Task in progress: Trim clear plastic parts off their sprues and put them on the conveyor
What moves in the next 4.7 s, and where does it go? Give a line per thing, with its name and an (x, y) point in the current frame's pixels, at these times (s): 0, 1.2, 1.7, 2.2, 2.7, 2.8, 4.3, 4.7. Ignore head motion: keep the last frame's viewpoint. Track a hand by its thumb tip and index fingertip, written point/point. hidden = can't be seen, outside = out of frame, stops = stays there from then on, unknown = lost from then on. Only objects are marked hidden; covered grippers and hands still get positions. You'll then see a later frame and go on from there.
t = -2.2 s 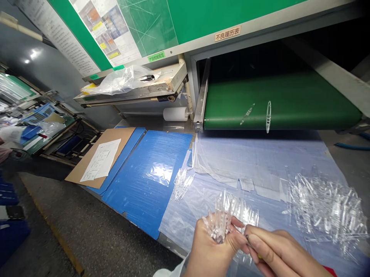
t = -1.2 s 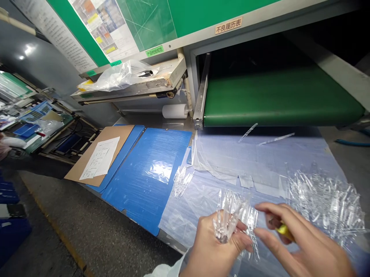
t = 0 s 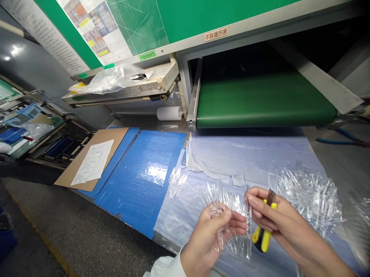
yellow utility knife: (265, 227) (263, 228) (267, 235) (284, 217) (258, 215) (253, 213) (257, 232) (258, 232)
bunch of clear plastic parts: (217, 218) (222, 215) (226, 218) (219, 220) (212, 213) (214, 216) (216, 218) (216, 218)
clear plastic part: (249, 212) (243, 224) hidden hidden hidden hidden hidden hidden
left hand: (235, 211)/(234, 216) (246, 218)/(243, 221) (246, 222)/(241, 232) (247, 229)/(242, 239) (225, 208)/(225, 207) (230, 213)/(231, 213) (238, 214)/(235, 221) (240, 217)/(234, 225)
right hand: (242, 195)/(248, 207) (250, 219)/(251, 235) (244, 225)/(246, 240) (254, 215)/(255, 214) (238, 204)/(251, 218) (233, 204)/(244, 216) (240, 225)/(245, 246) (240, 225)/(244, 244)

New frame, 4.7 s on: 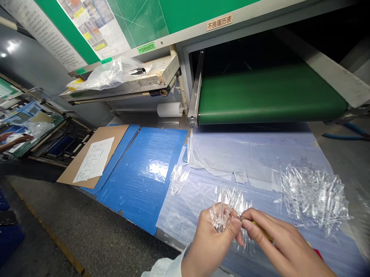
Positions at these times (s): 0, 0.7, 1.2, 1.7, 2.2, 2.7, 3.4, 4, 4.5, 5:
yellow utility knife: (263, 231) (252, 213) (246, 203) (201, 184) (226, 198) (257, 222) (261, 225) (257, 222) (267, 209) (244, 218)
bunch of clear plastic parts: (220, 216) (218, 222) (214, 216) (178, 221) (208, 212) (213, 217) (215, 213) (213, 214) (209, 214) (204, 212)
clear plastic part: hidden hidden hidden hidden hidden (239, 225) (236, 220) (234, 220) hidden hidden
left hand: (244, 216)/(238, 223) (243, 222)/(238, 239) (228, 214)/(224, 216) (189, 216)/(186, 219) (226, 209)/(225, 208) (233, 212)/(230, 214) (241, 213)/(234, 215) (238, 216)/(233, 223) (236, 217)/(231, 227) (227, 212)/(225, 215)

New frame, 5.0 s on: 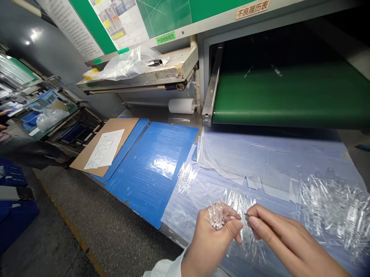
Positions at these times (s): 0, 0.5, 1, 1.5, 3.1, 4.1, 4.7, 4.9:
yellow utility knife: (263, 228) (267, 234) (269, 234) (293, 212) hidden (254, 233) stops
bunch of clear plastic parts: (217, 215) (219, 221) (219, 222) (216, 221) (219, 228) stops
left hand: (244, 219)/(240, 221) (248, 223)/(240, 226) (249, 222)/(240, 230) (247, 224)/(239, 236) (251, 234)/(244, 236) (254, 232)/(244, 235) stops
right hand: (249, 219)/(255, 241) (246, 228)/(247, 243) (246, 225)/(251, 244) (264, 209)/(267, 215) unknown

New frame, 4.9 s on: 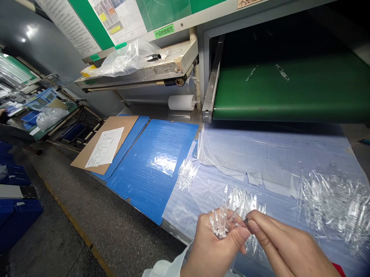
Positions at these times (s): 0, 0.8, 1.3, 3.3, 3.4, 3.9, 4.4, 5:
yellow utility knife: (254, 226) (214, 186) (241, 213) hidden hidden hidden (312, 238) (264, 204)
bunch of clear plastic parts: (220, 223) (184, 215) (208, 217) (239, 225) (239, 225) (242, 227) (239, 226) (223, 216)
left hand: (254, 226)/(243, 229) (190, 204)/(191, 201) (215, 208)/(219, 210) (294, 251)/(263, 234) (293, 250)/(263, 233) (275, 236)/(260, 237) (282, 252)/(260, 238) (232, 207)/(233, 202)
right hand: (247, 227)/(257, 246) (190, 167)/(191, 168) (205, 193)/(221, 201) unknown

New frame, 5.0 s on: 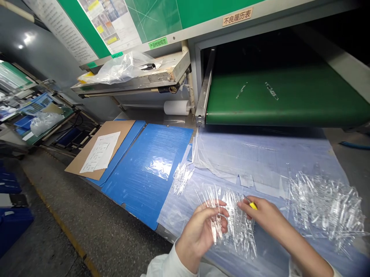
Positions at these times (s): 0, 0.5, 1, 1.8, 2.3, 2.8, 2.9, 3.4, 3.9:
yellow utility knife: (254, 206) (246, 204) (269, 225) (272, 239) (269, 236) (285, 216) (289, 212) (263, 215) hidden
bunch of clear plastic parts: (214, 219) (234, 227) (227, 217) (220, 221) (222, 222) (217, 227) (215, 222) (207, 212) (179, 178)
left hand: (222, 209)/(223, 204) (252, 221)/(249, 223) (242, 220)/(237, 214) (242, 221)/(240, 222) (243, 223)/(240, 226) (241, 226)/(237, 235) (239, 224)/(235, 231) (218, 208)/(219, 207) (190, 177)/(189, 177)
right hand: (239, 201)/(247, 211) (229, 198)/(236, 205) (236, 195)/(243, 208) (246, 227)/(247, 241) (247, 227)/(252, 247) unknown

